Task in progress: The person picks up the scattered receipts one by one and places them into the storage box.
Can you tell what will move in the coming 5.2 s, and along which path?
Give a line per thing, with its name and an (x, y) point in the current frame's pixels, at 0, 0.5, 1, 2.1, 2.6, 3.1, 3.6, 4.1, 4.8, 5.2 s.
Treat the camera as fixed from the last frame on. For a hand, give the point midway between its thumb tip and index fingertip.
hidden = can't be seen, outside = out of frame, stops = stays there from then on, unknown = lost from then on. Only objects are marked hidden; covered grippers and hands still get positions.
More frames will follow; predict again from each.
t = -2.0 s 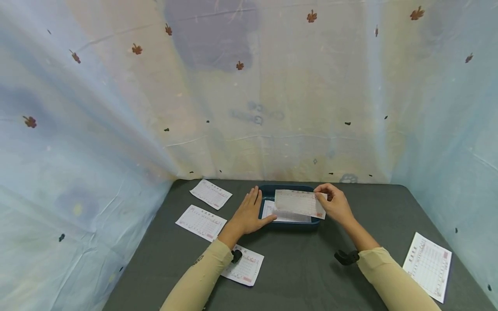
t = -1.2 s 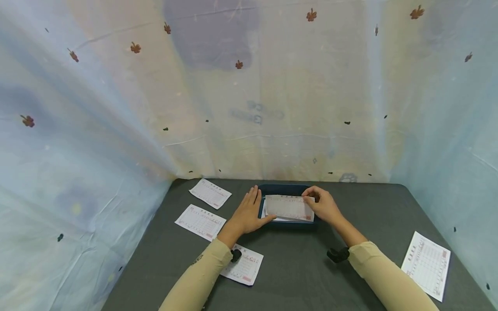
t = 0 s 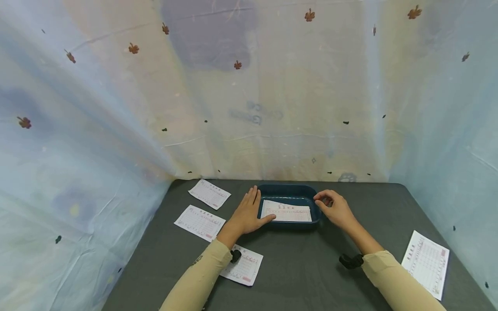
white paper receipt: (426, 263) (426, 263) (426, 263) (426, 263) hidden hidden hidden (392, 244) (368, 218) (363, 200)
right hand: (314, 201) (340, 208) (372, 216) (413, 235) unknown

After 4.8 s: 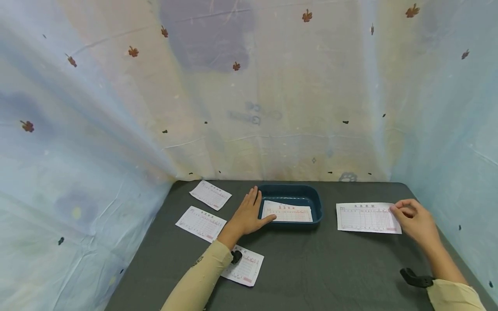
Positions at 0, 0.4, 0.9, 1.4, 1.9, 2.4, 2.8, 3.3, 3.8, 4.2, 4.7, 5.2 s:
white paper receipt: (368, 218) (362, 200) (339, 194) (315, 198) (300, 202) (295, 205) (290, 207) (288, 208) (285, 213) stops
right hand: (393, 208) (392, 196) (367, 190) (339, 191) (323, 194) (313, 197) (309, 198) (306, 200) (309, 197) (308, 196) (304, 199) (303, 201)

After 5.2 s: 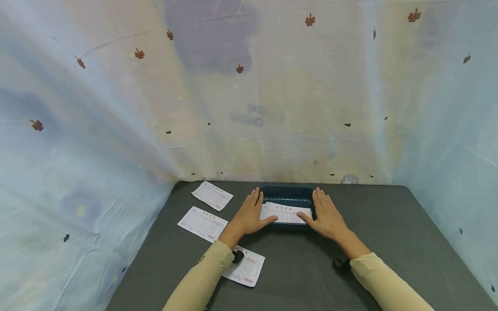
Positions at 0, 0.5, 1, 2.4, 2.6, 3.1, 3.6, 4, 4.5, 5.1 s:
white paper receipt: (244, 266) (244, 266) (244, 266) (235, 263) (236, 262) (241, 261) (244, 247) (243, 237) (243, 225) (252, 202)
left hand: (266, 205) (261, 202) (237, 207) (223, 247) (224, 247) (225, 250) (222, 236) (221, 225) (220, 214) (227, 196)

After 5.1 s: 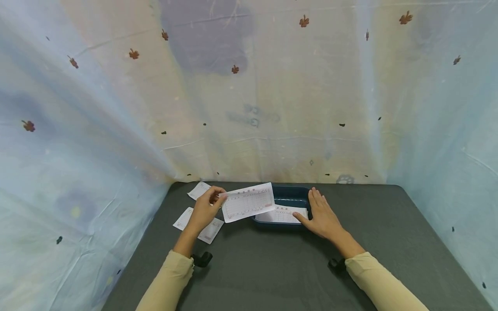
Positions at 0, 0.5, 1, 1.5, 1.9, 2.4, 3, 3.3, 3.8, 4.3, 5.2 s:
white paper receipt: (248, 202) (257, 200) (268, 202) (276, 208) (281, 209) (281, 210) (281, 214) stops
left hand: (223, 196) (234, 194) (246, 194) (256, 196) (262, 197) (263, 199) (257, 198) (248, 199) (227, 202) (208, 206) (190, 213)

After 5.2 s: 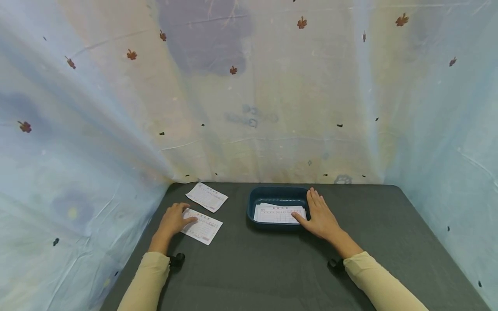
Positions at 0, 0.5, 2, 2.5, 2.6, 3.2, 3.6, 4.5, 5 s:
white paper receipt: (199, 227) (199, 226) (207, 227) (208, 224) (209, 222) (212, 205) (222, 199) (251, 197) (263, 199)
left hand: (189, 214) (185, 217) (185, 215) (187, 209) (187, 208) (186, 196) (195, 190) (227, 188) (240, 188)

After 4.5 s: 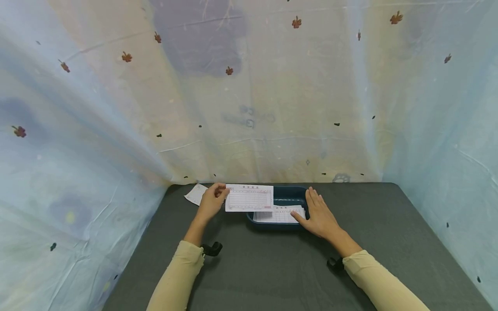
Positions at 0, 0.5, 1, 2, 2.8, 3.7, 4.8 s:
white paper receipt: (249, 198) (261, 199) (269, 201) (278, 209) (277, 214) stops
left hand: (225, 189) (238, 189) (247, 191) (256, 198) (242, 197) (209, 197) (189, 195)

